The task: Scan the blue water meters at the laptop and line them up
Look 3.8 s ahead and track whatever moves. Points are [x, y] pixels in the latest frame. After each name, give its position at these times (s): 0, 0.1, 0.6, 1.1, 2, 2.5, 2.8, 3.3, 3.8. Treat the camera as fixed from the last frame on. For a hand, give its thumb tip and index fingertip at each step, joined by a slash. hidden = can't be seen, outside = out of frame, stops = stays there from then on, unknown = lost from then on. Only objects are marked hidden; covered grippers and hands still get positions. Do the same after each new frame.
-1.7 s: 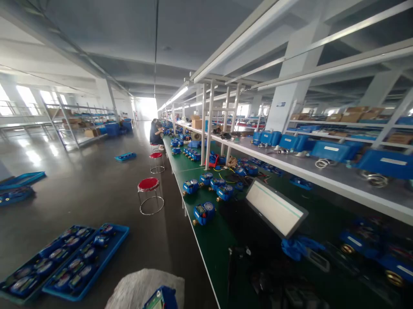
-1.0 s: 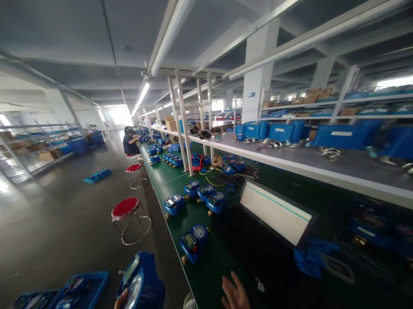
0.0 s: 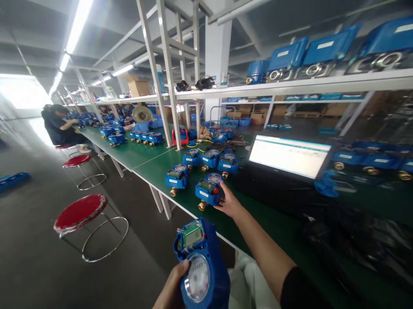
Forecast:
blue water meter with open display: [200, 262] [215, 256] [260, 222] [245, 215] [261, 211] stops
black computer mouse: hidden hidden [371, 224] [371, 224] [353, 228] [355, 229] stops
left hand: [189, 256]/[199, 262] [205, 249]/[216, 252] [260, 232]/[260, 229] [248, 234]/[223, 199] [261, 224]/[243, 206] [254, 224]/[241, 202] stops

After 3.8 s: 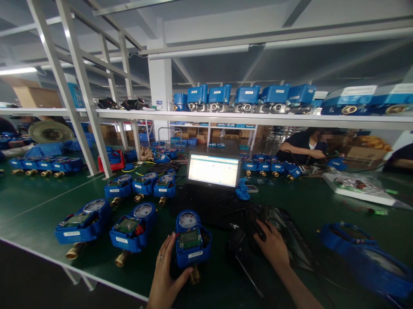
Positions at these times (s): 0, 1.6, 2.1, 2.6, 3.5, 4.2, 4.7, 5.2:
black handheld barcode scanner: [239, 250] hidden hidden [234, 289] [233, 247] stops
black computer mouse: [259, 230] [265, 238] [265, 238] [265, 238] [259, 230] stops

